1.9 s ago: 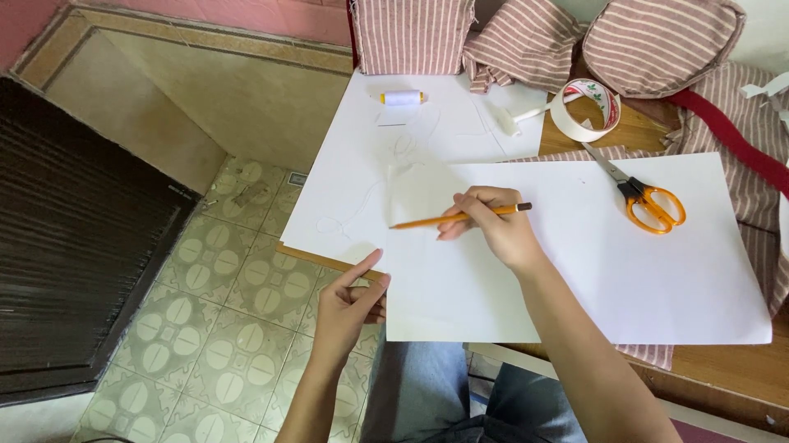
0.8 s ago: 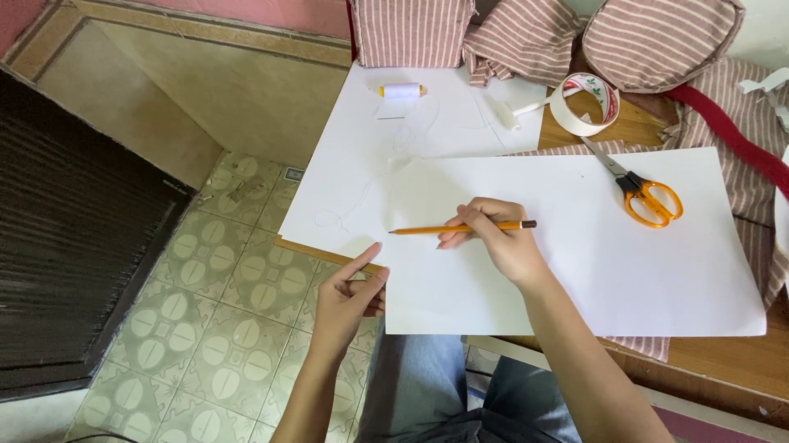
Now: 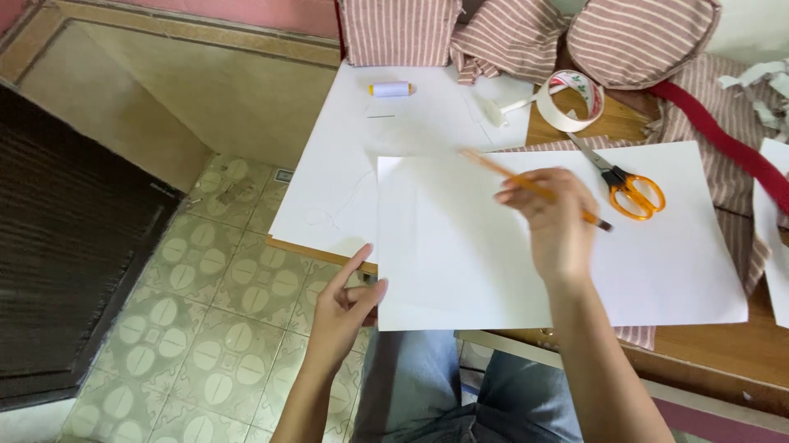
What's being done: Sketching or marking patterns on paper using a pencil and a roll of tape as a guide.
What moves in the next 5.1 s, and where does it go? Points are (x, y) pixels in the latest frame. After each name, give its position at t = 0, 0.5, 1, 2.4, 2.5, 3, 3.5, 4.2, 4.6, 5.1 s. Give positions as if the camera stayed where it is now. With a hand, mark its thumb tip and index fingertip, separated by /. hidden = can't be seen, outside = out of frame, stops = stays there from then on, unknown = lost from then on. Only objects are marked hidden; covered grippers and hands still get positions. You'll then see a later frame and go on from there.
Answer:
orange pencil: (538, 190) (572, 331) (469, 321) (467, 250) (474, 249) (588, 227) (608, 286) (606, 304) (604, 304) (604, 315)
left hand: (383, 283)/(371, 244) (407, 321)/(385, 288) (416, 335)/(418, 325) (415, 329)/(424, 323) (415, 329)/(425, 325) (412, 328)/(423, 326) (416, 329)/(425, 327) (418, 328)/(419, 339) (418, 329)/(417, 342) (417, 328)/(422, 334)
right hand: (544, 180)/(530, 182) (548, 301)/(548, 307) (429, 304)/(427, 303) (446, 229)/(447, 257) (457, 228)/(450, 254) (592, 210)/(559, 216) (538, 252)/(544, 285) (539, 273)/(534, 304) (545, 260)/(537, 293) (541, 275)/(536, 308)

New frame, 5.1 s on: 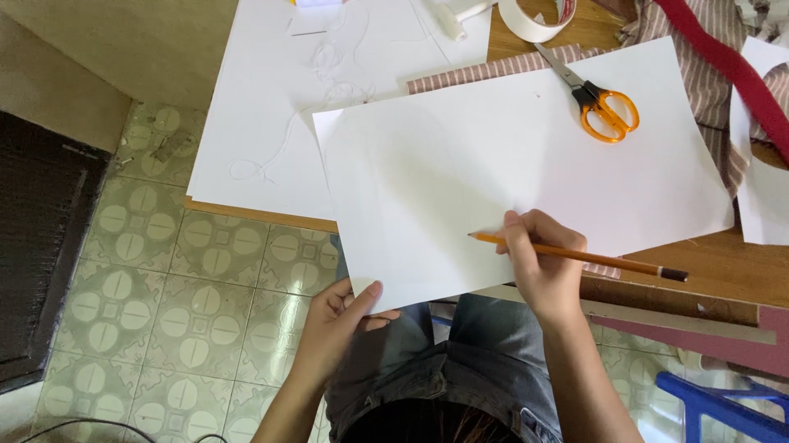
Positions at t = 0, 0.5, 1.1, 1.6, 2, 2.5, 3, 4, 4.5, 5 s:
orange pencil: (577, 255) (570, 272) (566, 282) (590, 296) (564, 315) (547, 314) (529, 316) (477, 332) (461, 335) (473, 340)
left hand: (378, 286)/(385, 290) (379, 287)/(383, 298) (379, 288)/(381, 300) (378, 288)/(381, 300) (385, 288)/(389, 288) (385, 288)/(388, 293) (383, 288)/(387, 290) (383, 293)/(392, 294) (380, 295)/(353, 324) (380, 292)/(398, 312)
right hand: (510, 217)/(505, 253) (509, 225)/(498, 261) (505, 232)/(494, 266) (558, 243)/(522, 242) (503, 269)/(522, 263) (485, 266)/(494, 272) (483, 260)/(488, 269) (439, 284)/(440, 286) (426, 285)/(427, 296) (438, 280)/(440, 293)

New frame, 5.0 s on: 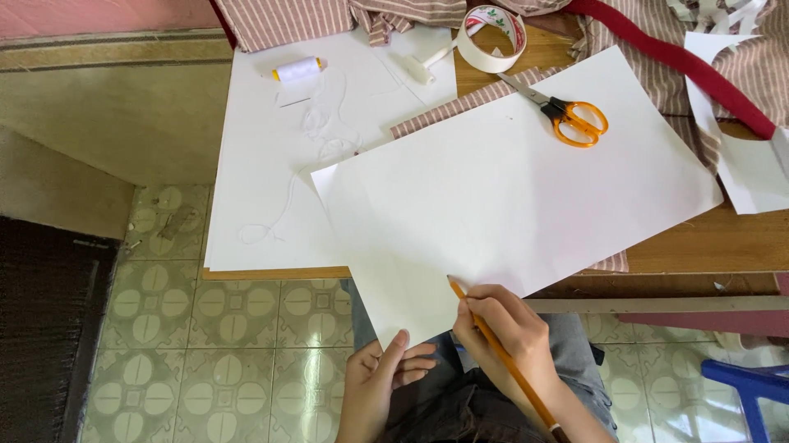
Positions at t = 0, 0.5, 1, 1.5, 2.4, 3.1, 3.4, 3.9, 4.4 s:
orange pencil: (508, 362) (491, 366) (456, 383) (484, 370) (483, 371) (486, 370) (465, 382) (459, 265) (435, 239)
right hand: (460, 307)/(465, 320) (442, 321)/(446, 317) (412, 334)/(419, 339) (439, 320)/(445, 328) (435, 325)/(442, 330) (439, 322)/(445, 326) (417, 336)/(421, 338) (401, 276)/(403, 266) (393, 237)/(404, 254)

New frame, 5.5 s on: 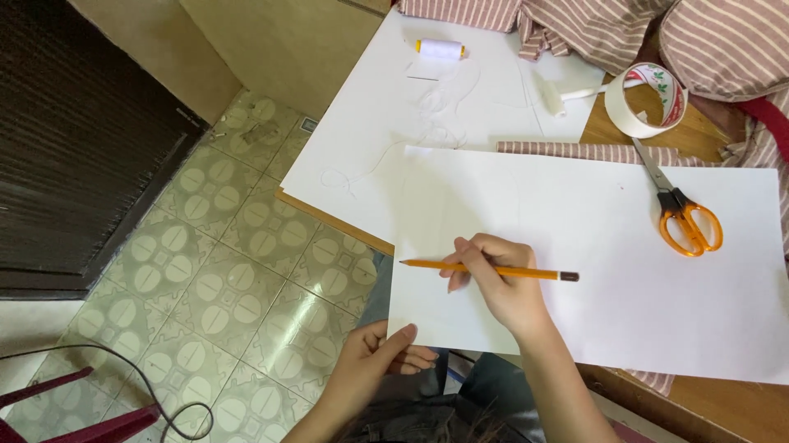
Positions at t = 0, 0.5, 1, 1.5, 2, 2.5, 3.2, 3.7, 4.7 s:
orange pencil: (489, 269) (485, 250) (615, 219) (497, 265) (490, 274) (492, 281) (496, 281) (519, 255) (479, 228)
right hand: (460, 243)/(445, 272) (451, 243)/(443, 243) (624, 183)/(608, 227) (487, 243)/(468, 264) (476, 256)/(459, 274) (479, 260)/(460, 282) (479, 260)/(465, 284) (495, 240)/(502, 263) (451, 217)/(455, 241)

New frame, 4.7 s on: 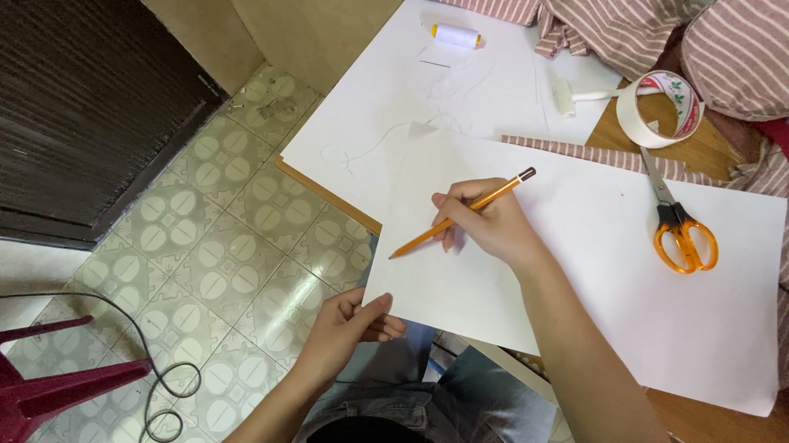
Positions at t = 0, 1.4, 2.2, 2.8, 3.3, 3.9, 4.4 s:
orange pencil: (462, 214) (469, 201) (455, 200) (456, 202) (468, 200) (679, 328) (675, 252)
long white paper sheet: (582, 260) (568, 263) (566, 257) (564, 256) (563, 255) (564, 252) (576, 261)
left hand: (388, 298)/(395, 308) (399, 279)/(394, 297) (397, 276)/(398, 292) (396, 277)/(398, 292) (395, 277)/(396, 292) (410, 290)/(411, 285) (409, 292)/(418, 297)
right hand: (435, 200)/(437, 224) (435, 180)/(444, 200) (424, 190)/(428, 208) (424, 194)/(430, 214) (438, 196)/(442, 213) (688, 306)/(633, 269) (635, 240)/(663, 246)

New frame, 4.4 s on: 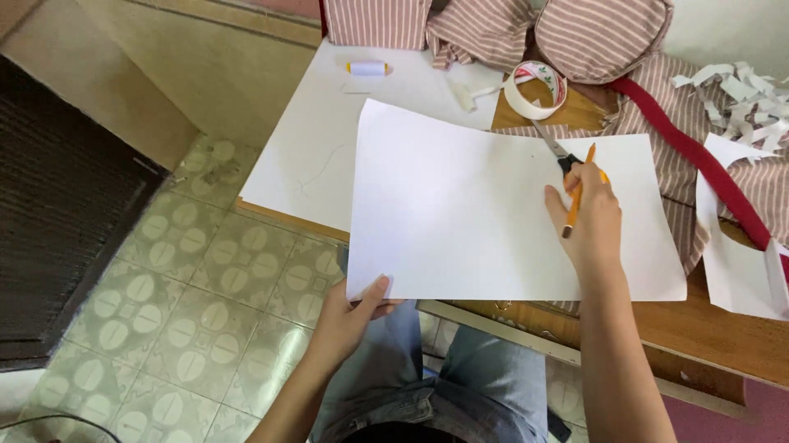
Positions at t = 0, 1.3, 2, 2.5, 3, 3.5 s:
orange pencil: (579, 191) (672, 193) (668, 133) (750, 154) (757, 224) (764, 283)
long white paper sheet: (508, 214) (411, 55) (512, 3) (545, 27) (560, 199) (574, 190)
orange-handled scissors: (572, 166) hidden (599, 164) (599, 164) hidden hidden
left hand: (385, 280)/(395, 285) (234, 183)/(257, 198) (341, 84)/(346, 86) (358, 117)/(355, 130) (383, 260)/(391, 253) (383, 255)/(387, 260)
right hand: (550, 191)/(570, 188) (643, 186)/(633, 178) (614, 113)/(653, 119) (674, 132)/(701, 126) unknown

